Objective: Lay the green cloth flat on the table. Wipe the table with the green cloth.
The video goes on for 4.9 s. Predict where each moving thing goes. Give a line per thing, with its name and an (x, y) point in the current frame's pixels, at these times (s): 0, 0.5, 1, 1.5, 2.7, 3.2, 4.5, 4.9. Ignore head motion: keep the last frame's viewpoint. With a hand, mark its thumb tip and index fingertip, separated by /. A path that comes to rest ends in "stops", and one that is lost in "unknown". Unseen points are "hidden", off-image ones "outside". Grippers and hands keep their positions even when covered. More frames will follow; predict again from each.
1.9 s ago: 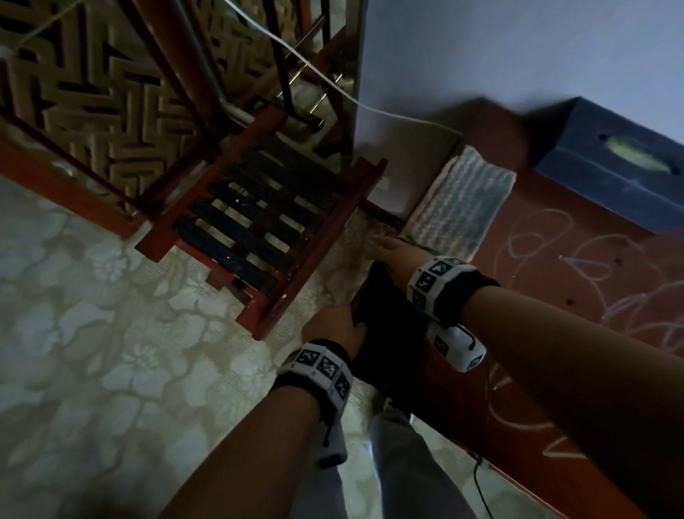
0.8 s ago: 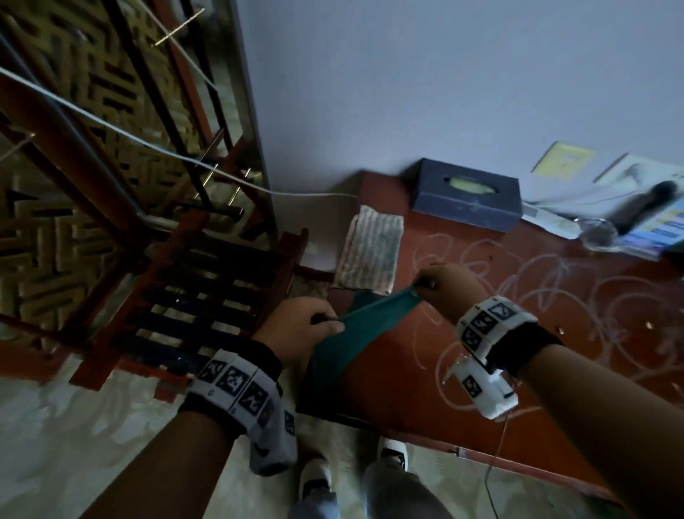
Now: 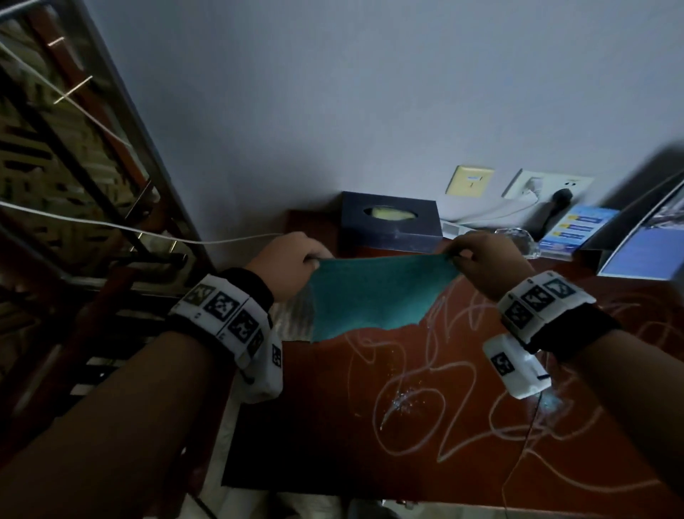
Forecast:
green cloth: (376, 292) (402, 213) (396, 268) (391, 278) (371, 272) (375, 299) (374, 337) (377, 354)
left hand: (313, 260)/(330, 256) (341, 181)/(349, 186) (349, 260)/(351, 257) (355, 304)/(362, 295) (329, 391)/(326, 358) (334, 380)/(336, 343) (321, 377)/(308, 348) (323, 378)/(306, 347)
right hand: (452, 257)/(442, 255) (461, 192)/(461, 192) (442, 271)/(446, 269) (432, 311)/(433, 310) (341, 286)/(357, 261) (345, 326)/(357, 292) (327, 364)/(340, 326) (330, 384)/(344, 343)

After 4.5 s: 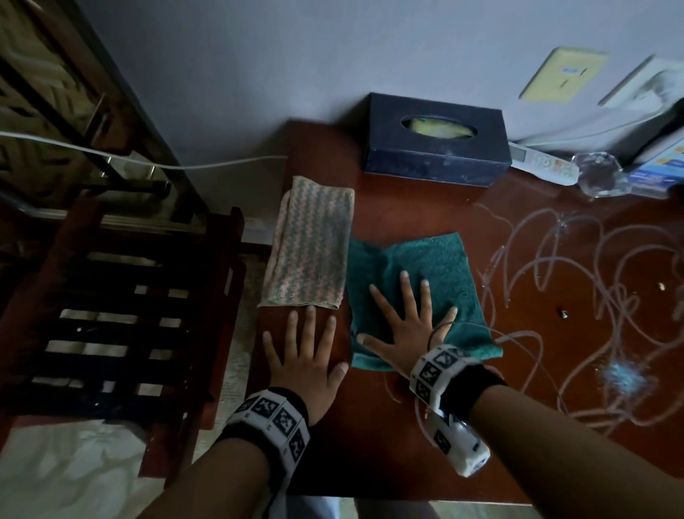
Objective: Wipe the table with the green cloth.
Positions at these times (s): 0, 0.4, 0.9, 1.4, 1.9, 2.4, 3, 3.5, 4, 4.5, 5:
green cloth: (417, 303) (423, 327) (416, 292) (416, 327) (415, 384) (415, 380) (391, 421) (424, 436) (435, 439) (458, 437) (491, 423)
left hand: (349, 355)/(329, 316) (351, 356)/(328, 314) (357, 362)/(331, 315) (358, 363)/(329, 314) (361, 385)/(330, 314) (357, 361)/(331, 314) (358, 360)/(332, 314) (362, 392)/(331, 314) (364, 379)/(335, 313) (405, 354)/(397, 310) (412, 367)/(398, 313)
right hand: (355, 336)/(370, 286) (361, 364)/(378, 310) (356, 320)/(365, 271) (358, 364)/(367, 314) (366, 411)/(374, 352) (346, 367)/(366, 320) (322, 466)/(339, 385) (385, 501)/(366, 423) (390, 433)/(408, 382) (406, 453)/(416, 395) (446, 440)/(445, 382)

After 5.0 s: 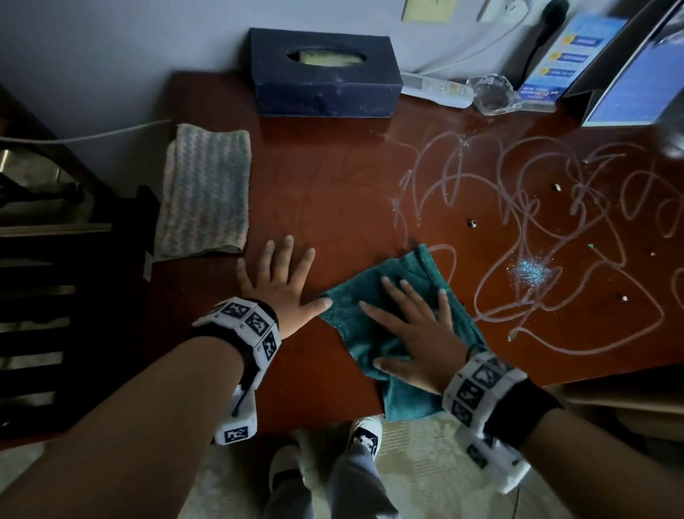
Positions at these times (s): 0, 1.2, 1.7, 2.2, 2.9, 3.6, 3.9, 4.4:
green cloth: (408, 330) (410, 285) (406, 250) (403, 229) (386, 214) (374, 162) (393, 167) (406, 166)
left hand: (331, 297)/(311, 248) (361, 255)/(335, 214) (347, 249)/(334, 213) (352, 255)/(333, 221) (358, 259)/(335, 214) (355, 254)/(333, 210) stops
right hand: (370, 358)/(360, 300) (355, 315)/(370, 258) (349, 261)/(371, 216) (379, 231)/(379, 190) (343, 231)/(341, 188) (333, 159)/(353, 128) (365, 139)/(386, 121) (375, 171)/(375, 134)

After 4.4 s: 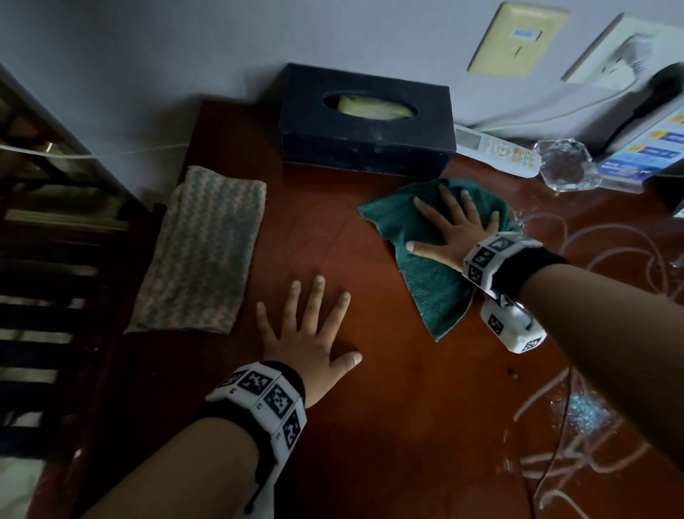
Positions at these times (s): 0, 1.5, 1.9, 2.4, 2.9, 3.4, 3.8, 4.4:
green cloth: (444, 246) (474, 355) (482, 389) (482, 397) (488, 420) (500, 470) (492, 454) (520, 478)
left hand: (362, 353)/(346, 294) (363, 347)/(344, 291) (397, 370)/(378, 318) (404, 373)/(379, 327) (405, 375)/(384, 327) (439, 387)/(384, 326) (441, 436)/(385, 328) (440, 409)/(383, 327)
right hand: (404, 247)/(412, 199) (419, 353)/(456, 295) (427, 405)/(456, 335) (427, 415)/(454, 342) (430, 444)/(449, 361) (460, 480)/(461, 398) (443, 463)/(448, 406) outside/(472, 462)

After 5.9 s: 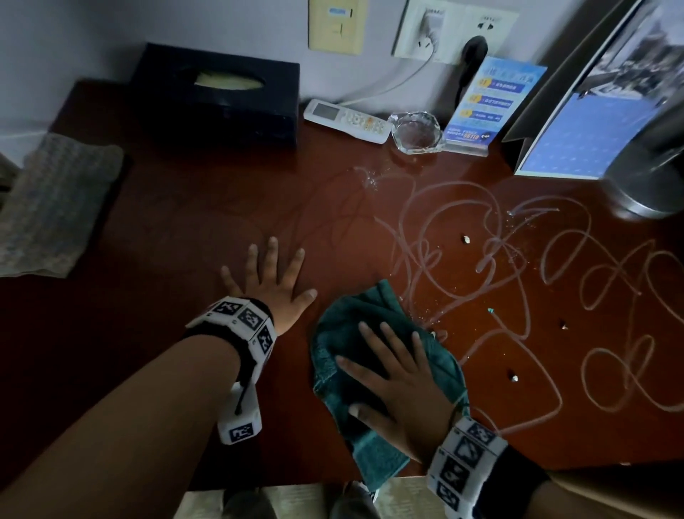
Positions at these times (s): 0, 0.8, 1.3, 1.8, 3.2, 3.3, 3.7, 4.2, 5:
green cloth: (385, 377) (393, 340) (386, 306) (374, 275) (334, 205) (338, 204) (382, 211) (399, 210) (418, 213)
left hand: (316, 287)/(300, 249) (331, 293)/(300, 248) (331, 318)/(299, 249) stops
right hand: (348, 404)/(336, 356) (370, 377)/(342, 334) (359, 338)/(336, 299) (346, 297)/(330, 256) (293, 205)/(297, 167) (300, 197)/(308, 161) (342, 200)/(355, 164) (378, 222)/(379, 181) (383, 223)/(404, 184)

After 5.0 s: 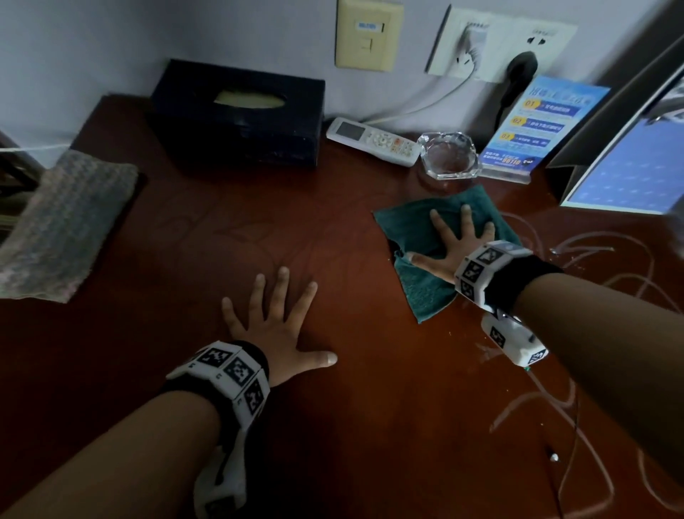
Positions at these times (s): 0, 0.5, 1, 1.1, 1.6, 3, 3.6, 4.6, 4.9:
green cloth: (446, 246) (468, 288) (475, 327) (475, 335) (480, 351) (442, 286) (468, 348) (470, 423) (454, 396)
left hand: (340, 361)/(315, 283) (341, 353)/(314, 282) (391, 353)/(372, 295) (414, 357)/(404, 304) (432, 376)/(431, 326) (398, 389)/(376, 319) (392, 358)/(377, 314) (395, 397)/(359, 317) (373, 408)/(336, 321)
right hand: (406, 256)/(431, 212) (422, 306)/(453, 256) (422, 347)/(456, 292) (422, 356)/(458, 299) (427, 375)/(457, 314) (376, 278)/(410, 236) (403, 382)/(413, 309) (433, 448)/(439, 364) (388, 389)/(428, 334)

